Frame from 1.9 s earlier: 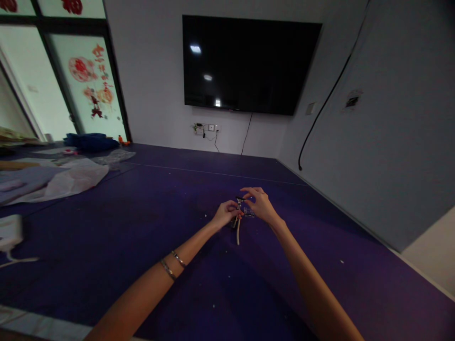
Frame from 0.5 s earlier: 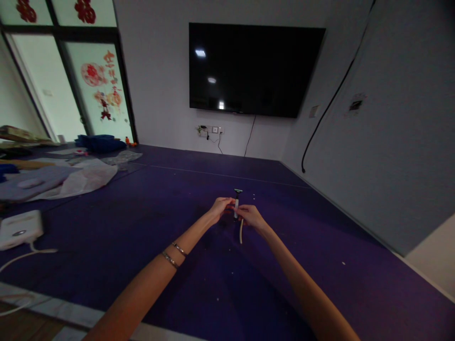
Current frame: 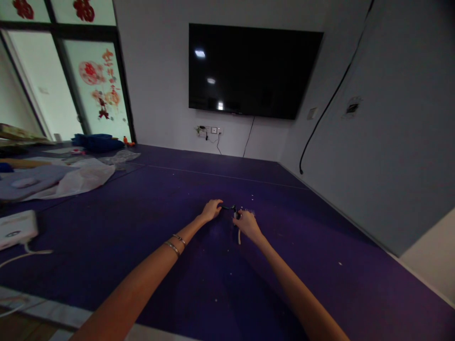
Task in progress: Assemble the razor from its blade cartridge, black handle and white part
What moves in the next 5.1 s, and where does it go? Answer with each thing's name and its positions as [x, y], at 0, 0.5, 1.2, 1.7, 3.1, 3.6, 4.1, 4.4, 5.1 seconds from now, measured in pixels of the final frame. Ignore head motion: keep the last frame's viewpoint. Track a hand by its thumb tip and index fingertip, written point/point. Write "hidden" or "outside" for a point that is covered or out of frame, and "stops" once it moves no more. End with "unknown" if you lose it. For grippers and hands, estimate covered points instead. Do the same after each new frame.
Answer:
black and silver razor handle: [235, 218] [234, 220] [233, 224] [233, 224] [233, 224] [233, 224] [234, 218] [234, 214] [271, 218]
left hand: [221, 208]/[224, 203] [223, 208]/[226, 208] [227, 200]/[229, 200] [234, 207]/[238, 208] [248, 218]/[250, 210] [239, 211]/[237, 208] [237, 226]/[233, 223] [236, 220]/[232, 221] [246, 224]/[238, 225]
right hand: [235, 219]/[235, 219] [232, 223]/[233, 221] [243, 205]/[239, 199] [244, 208]/[241, 208] [255, 213]/[251, 214] [256, 210]/[252, 209] [246, 212]/[241, 210] [242, 212]/[241, 209] [267, 213]/[266, 215]

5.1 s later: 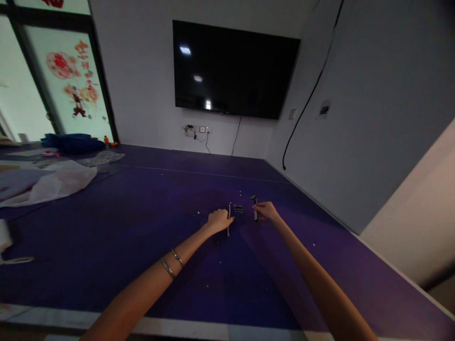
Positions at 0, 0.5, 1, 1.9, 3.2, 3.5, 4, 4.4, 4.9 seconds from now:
black and silver razor handle: [255, 210] [282, 221] stops
long curved white part: [229, 220] [229, 220] [243, 208] [292, 222] stops
razor blade cartridge: [253, 197] [276, 211] stops
bunch of spare blade cartridges: [239, 209] [239, 209] [239, 209] [239, 209] [242, 214] [245, 214] [296, 220] [300, 224] [302, 223]
left hand: [234, 218]/[227, 220] [228, 221]/[226, 222] [241, 214]/[238, 216] [239, 214]/[239, 205] [243, 218]/[245, 202] [244, 219]/[245, 203] [217, 209]/[217, 201] [210, 209]/[210, 203] [204, 208]/[205, 203]
right hand: [253, 207]/[253, 209] [280, 219]/[280, 220] [251, 206]/[251, 207] [290, 219]/[289, 223] [247, 221]/[243, 207] [251, 220]/[247, 209] [303, 223]/[296, 215] [308, 228]/[301, 221] [272, 214]/[269, 206]

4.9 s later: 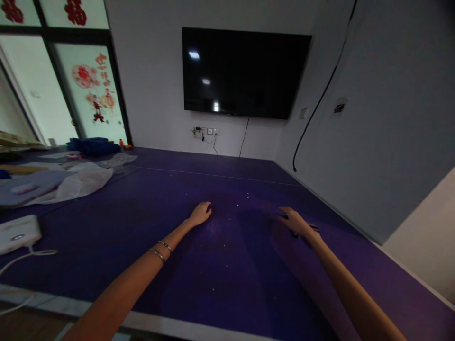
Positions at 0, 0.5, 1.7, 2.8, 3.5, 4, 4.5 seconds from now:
black and silver razor handle: [292, 223] [292, 223] [290, 222] [242, 212] [235, 218] [228, 215] [228, 213]
razor blade cartridge: [285, 215] [285, 215] [286, 215] [242, 204] [234, 205] [227, 203] [227, 204]
left hand: [211, 210]/[212, 204] [213, 213]/[213, 208] [215, 210]/[220, 209] [246, 210]/[245, 218] [237, 211]/[235, 217] [230, 210]/[227, 213] [233, 217]/[226, 216]
right hand: [281, 217]/[277, 209] [256, 223]/[257, 217] [293, 226]/[291, 224] [248, 215]/[247, 216] [243, 218]/[242, 219] [297, 225]/[297, 227] [300, 230]/[306, 235]

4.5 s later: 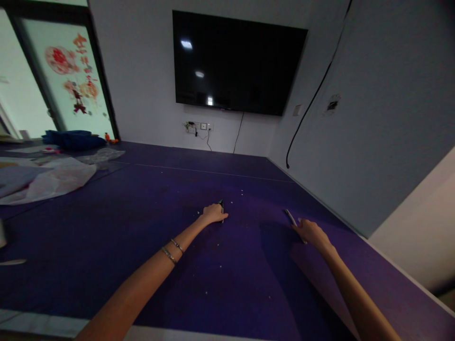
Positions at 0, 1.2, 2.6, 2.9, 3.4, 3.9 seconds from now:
long curved white part: [295, 224] [233, 213] stops
bunch of spare blade cartridges: [306, 225] [306, 225] [304, 222] [297, 219] [246, 212] [245, 212]
left hand: [227, 215]/[220, 214] [225, 217]/[221, 217] [216, 206]/[215, 215] [216, 206]/[215, 215] [216, 207]/[215, 215] [211, 202]/[213, 209]
right hand: [293, 226]/[299, 230] [233, 217]/[236, 218] [307, 226]/[299, 219] [300, 224]/[292, 218] [247, 217]/[241, 209] [245, 215]/[241, 206]

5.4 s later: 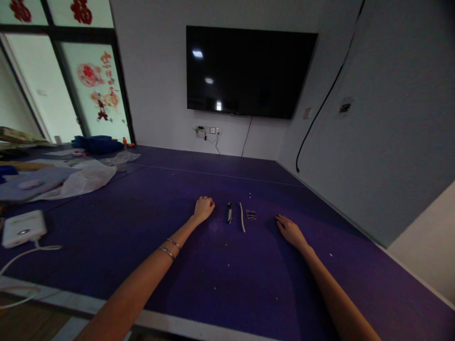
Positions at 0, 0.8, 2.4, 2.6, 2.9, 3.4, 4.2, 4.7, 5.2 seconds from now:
black and silver razor handle: [230, 214] [230, 216] [217, 212] [217, 211] [217, 210] [222, 215] stops
left hand: [213, 203]/[213, 205] [234, 208]/[232, 208] [222, 201]/[221, 204] unknown
right hand: [278, 223]/[275, 218] [279, 223]/[275, 217] [278, 223]/[275, 218] [279, 223]/[275, 218] [264, 212]/[259, 207] [235, 205]/[231, 200] stops

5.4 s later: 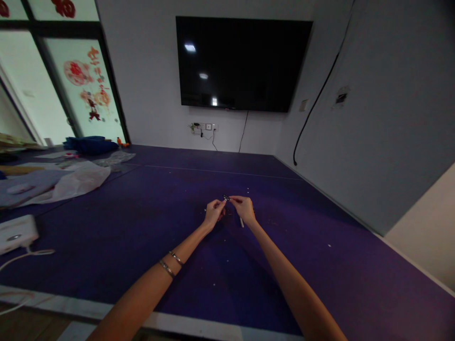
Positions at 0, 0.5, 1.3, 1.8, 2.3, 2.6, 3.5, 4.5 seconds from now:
long curved white part: [241, 221] [241, 221] [240, 216] [242, 203] [246, 196] [240, 203] [239, 200] [242, 203]
left hand: [226, 201]/[224, 208] [220, 196]/[219, 202] [218, 200]/[223, 203] [227, 204]/[227, 202] [233, 207]/[229, 204] stops
right hand: [231, 199]/[228, 197] [230, 200]/[227, 199] [237, 203]/[236, 201] [245, 209]/[243, 207] [258, 204]/[252, 201] [255, 205]/[249, 202] [255, 204]/[250, 200] [257, 207]/[252, 203]

